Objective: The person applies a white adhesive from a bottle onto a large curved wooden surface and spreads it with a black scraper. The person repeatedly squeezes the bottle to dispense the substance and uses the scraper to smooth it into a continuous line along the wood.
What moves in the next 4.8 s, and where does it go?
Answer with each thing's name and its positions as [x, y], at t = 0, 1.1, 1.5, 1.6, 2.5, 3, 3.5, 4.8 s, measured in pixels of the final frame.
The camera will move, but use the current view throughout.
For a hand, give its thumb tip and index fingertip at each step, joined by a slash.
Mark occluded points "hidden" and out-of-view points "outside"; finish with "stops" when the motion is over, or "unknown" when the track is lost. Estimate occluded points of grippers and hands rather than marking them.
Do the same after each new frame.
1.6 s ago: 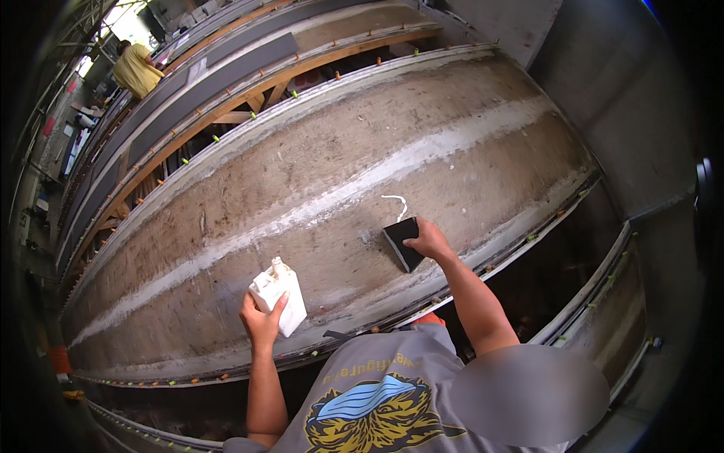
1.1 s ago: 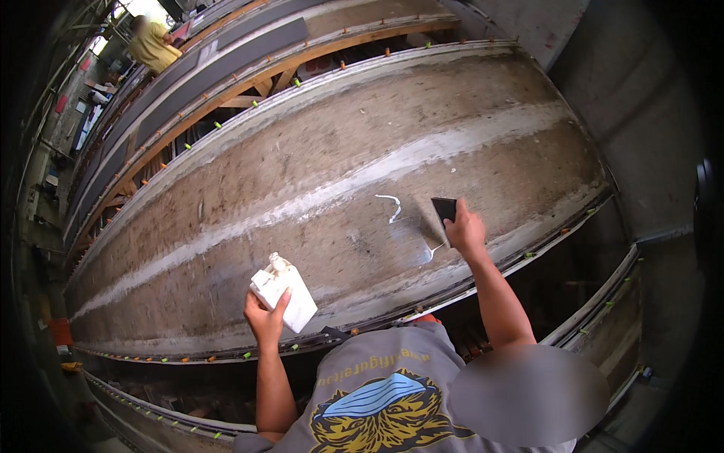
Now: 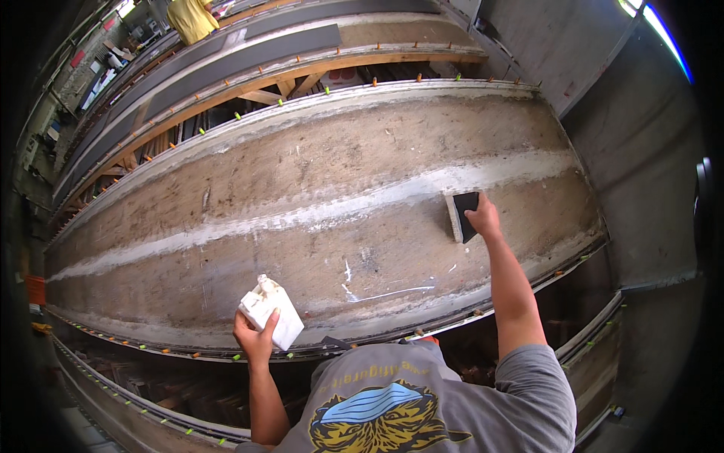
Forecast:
white adhesive bottle: [273, 314] [290, 320] [284, 329] [284, 331] [316, 315] [289, 332] [279, 326] [312, 310]
black scraper: [465, 215] [375, 264] [380, 272] [424, 272] [490, 246] [327, 280] [347, 297] [342, 241]
left hand: [276, 313]/[257, 301] [295, 321]/[276, 309] [290, 330]/[271, 318] [290, 331]/[271, 319] [320, 316]/[300, 302] [295, 333]/[273, 322] [284, 328]/[267, 317] [319, 312]/[297, 300]
right hand: [467, 212]/[476, 199] [377, 262]/[390, 247] [380, 271]/[396, 259] [424, 269]/[441, 256] [490, 242]/[501, 229] [330, 278]/[343, 264] [353, 292]/[366, 276] [349, 236]/[362, 220]

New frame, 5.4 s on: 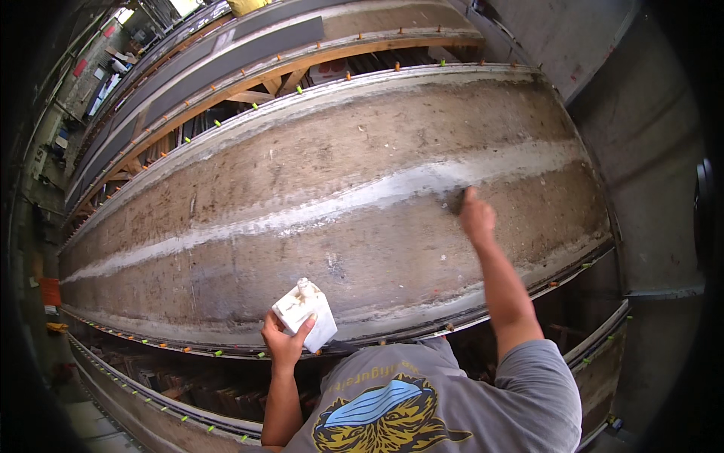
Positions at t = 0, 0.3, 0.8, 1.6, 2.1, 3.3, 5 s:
white adhesive bottle: [307, 316] [329, 312] [339, 320] [329, 304] [296, 307] [301, 306] [528, 243]
black scraper: [462, 202] [376, 230] [494, 199] [488, 248] [345, 289] [470, 213] [553, 248]
left hand: [312, 319]/[291, 303] [335, 316]/[313, 298] [346, 322]/[325, 303] [334, 308]/[317, 290] [299, 313]/[281, 293] [306, 311]/[288, 294] [535, 259]/[525, 233]
right hand: [466, 206]/[471, 195] [386, 239]/[389, 224] [494, 199]/[503, 186] [491, 240]/[503, 227] [351, 299]/[348, 288] [460, 208]/[473, 194] [557, 249]/[563, 248]

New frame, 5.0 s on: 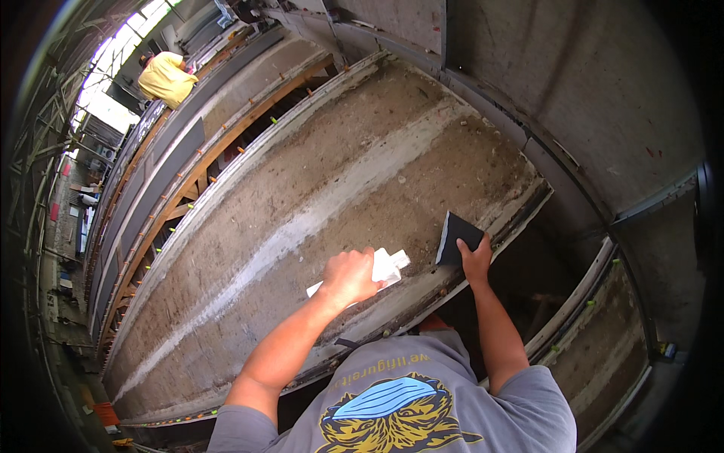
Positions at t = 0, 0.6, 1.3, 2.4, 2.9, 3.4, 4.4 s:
white adhesive bottle: [369, 272] [371, 268] [319, 231] [264, 334] [253, 340] [264, 343] [245, 347]
black scraper: [457, 240] [456, 240] [456, 233] [396, 205] [301, 277] [401, 199] [304, 318]
left hand: [383, 285]/[364, 262] [386, 279]/[370, 259] [329, 239]/[305, 224] [267, 337]/[254, 329] [258, 342]/[246, 333] [267, 346]/[255, 338] [249, 351]/[238, 337]
right hand: [460, 240]/[474, 233] [458, 241]/[473, 235] [456, 235]/[469, 222] [397, 216]/[402, 194] [302, 276]/[304, 260] [403, 205]/[402, 187] [308, 320]/[309, 302]

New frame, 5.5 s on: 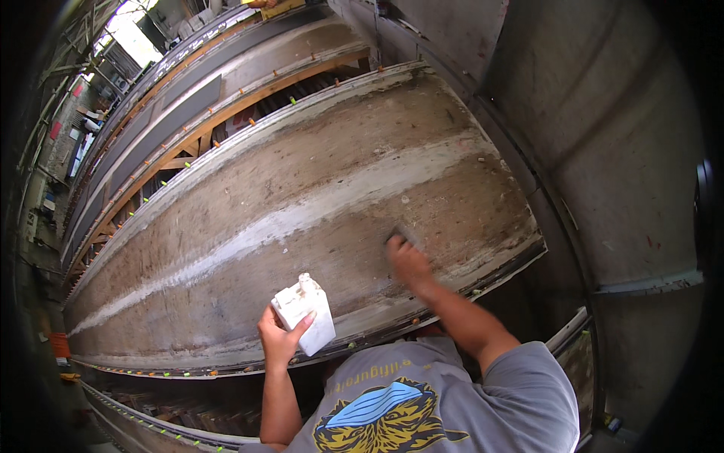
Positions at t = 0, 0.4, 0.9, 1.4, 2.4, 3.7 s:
white adhesive bottle: [305, 315] [313, 312] [305, 316] [286, 327] [346, 308] [452, 244]
black scraper: [398, 238] [363, 275] [395, 234] [411, 219] [423, 202] [486, 192]
left hand: [310, 316]/[292, 297] [319, 313]/[299, 294] [311, 318]/[294, 302] [292, 328]/[276, 316] [354, 310]/[332, 297] [464, 253]/[437, 241]
right hand: [400, 250]/[403, 243] [371, 275]/[375, 259] [399, 246]/[401, 238] [400, 225]/[409, 206] [424, 203]/[433, 185] [490, 190]/[492, 173]

